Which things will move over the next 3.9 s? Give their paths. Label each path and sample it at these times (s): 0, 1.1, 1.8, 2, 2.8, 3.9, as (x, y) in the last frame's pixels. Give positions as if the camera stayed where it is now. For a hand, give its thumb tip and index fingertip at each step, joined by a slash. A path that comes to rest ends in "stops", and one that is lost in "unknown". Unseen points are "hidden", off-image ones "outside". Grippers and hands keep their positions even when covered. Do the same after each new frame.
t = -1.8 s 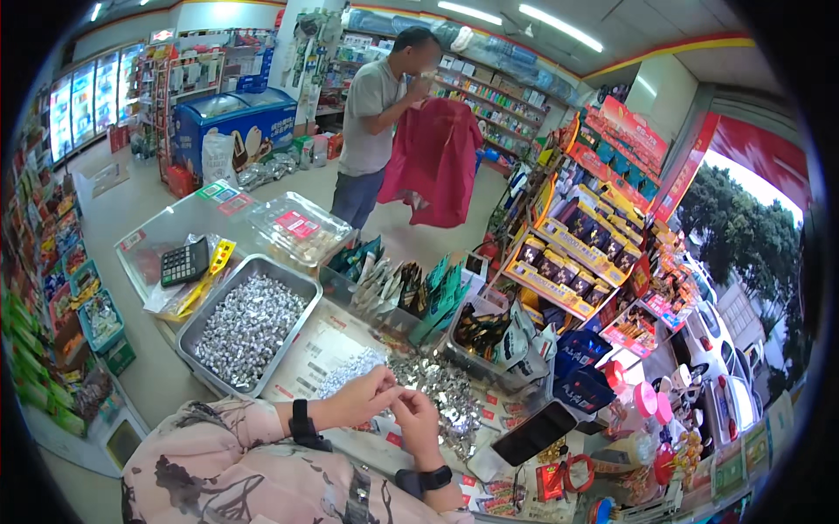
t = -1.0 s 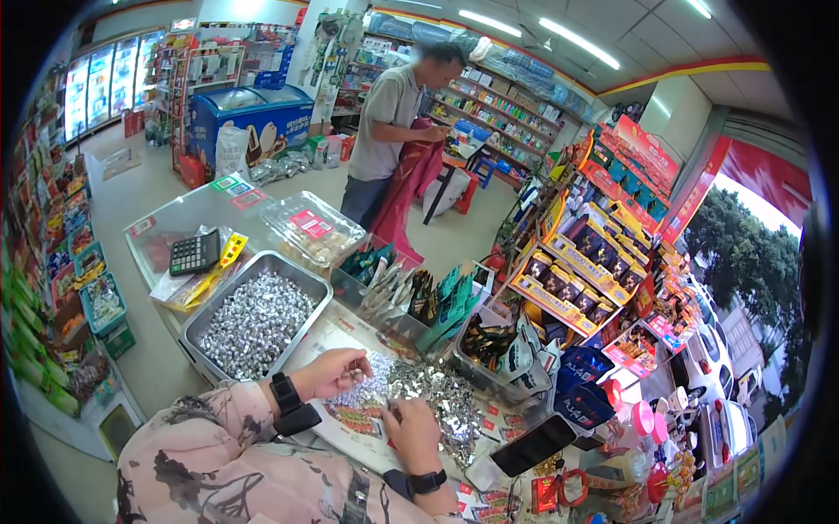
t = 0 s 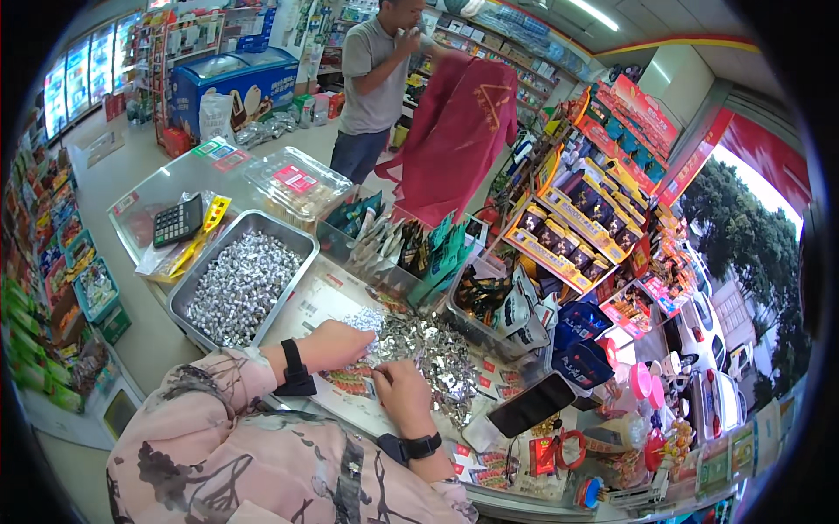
left hand: (364, 353)/(359, 344) (365, 347)/(361, 340) (370, 336)/(372, 335) (371, 341)/(375, 340) (370, 347)/(374, 346) (372, 353)/(372, 354)
right hand: (378, 374)/(383, 372) (391, 364)/(393, 356) (387, 365)/(388, 357) stops

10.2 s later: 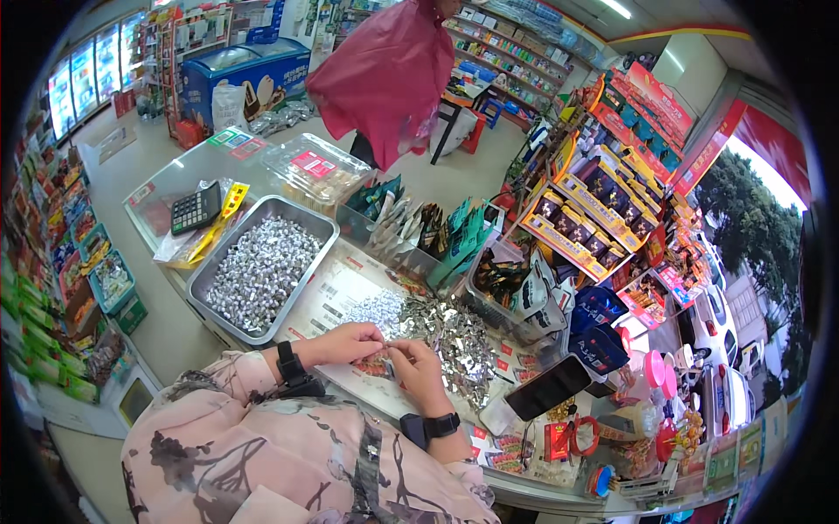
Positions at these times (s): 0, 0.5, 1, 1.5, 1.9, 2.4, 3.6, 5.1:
small silver metal clip: (387, 346) (385, 347) (396, 341) (396, 341) (397, 345) (363, 330) hidden hidden
small white plastic piece: (386, 342) (385, 339) (383, 336) (393, 336) (393, 341) (366, 328) hidden hidden
small silver metal clip: hidden hidden hidden hidden hidden (415, 338) (393, 339) (391, 337)
left hand: (379, 348)/(381, 351) (378, 347)/(381, 350) (378, 339)/(382, 340) (391, 343)/(393, 347) (389, 343)/(392, 347) (373, 312)/(382, 321) (383, 329)/(386, 331) (387, 330)/(384, 331)
right hand: (393, 353)/(393, 347) (393, 353)/(392, 347) (401, 347)/(400, 343) (404, 345)/(402, 338) (406, 349)/(405, 343) (421, 342)/(421, 334) (400, 348)/(401, 339) (395, 349)/(392, 344)

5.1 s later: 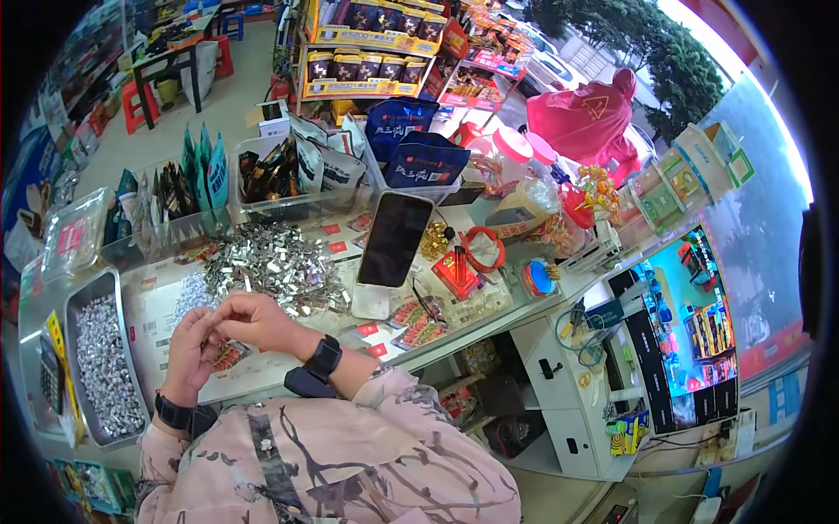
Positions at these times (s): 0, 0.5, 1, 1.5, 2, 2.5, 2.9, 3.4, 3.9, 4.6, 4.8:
small silver metal clip: (215, 318) (215, 315) (225, 310) (225, 316) (192, 320) hidden hidden hidden hidden hidden hidden
left hand: (210, 313)/(210, 316) (208, 312)/(211, 314) (219, 314)/(220, 314) (228, 321)/(222, 316) (189, 303)/(198, 302) (209, 315)/(216, 315) (228, 328)/(222, 323) (225, 317)/(223, 312) (222, 309)/(227, 308) (210, 312)/(212, 309) (211, 313)/(214, 312)
right hand: (223, 329)/(217, 326) (224, 328)/(219, 321) (230, 321)/(226, 311) (233, 325)/(229, 317) (254, 296)/(251, 287) (239, 322)/(243, 309) (239, 322)/(240, 314) (243, 315)/(243, 310) (239, 321)/(234, 317) (224, 322)/(224, 315) (222, 324)/(223, 317)

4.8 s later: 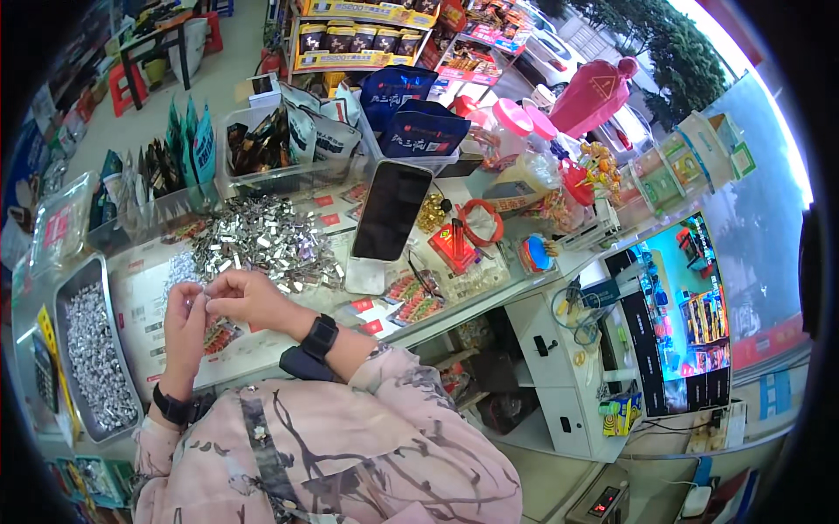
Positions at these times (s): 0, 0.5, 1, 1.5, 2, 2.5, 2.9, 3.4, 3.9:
small silver metal clip: hidden hidden hidden hidden (232, 297) (228, 285) (204, 301) stops
left hand: (200, 294)/(202, 292) (200, 296)/(206, 299) (180, 296)/(185, 300) (208, 317)/(201, 314) (210, 301)/(205, 298) (198, 283)/(203, 280) (196, 299)/(200, 298) (192, 293)/(195, 293) (198, 298)/(200, 298)
right hand: (211, 305)/(211, 297) (210, 313)/(213, 305) (228, 314)/(230, 306) (234, 311)/(234, 307) (242, 297)/(242, 290) (242, 286)/(239, 276) (218, 307)/(212, 299) (214, 303)/(214, 301) (211, 308)/(206, 296)

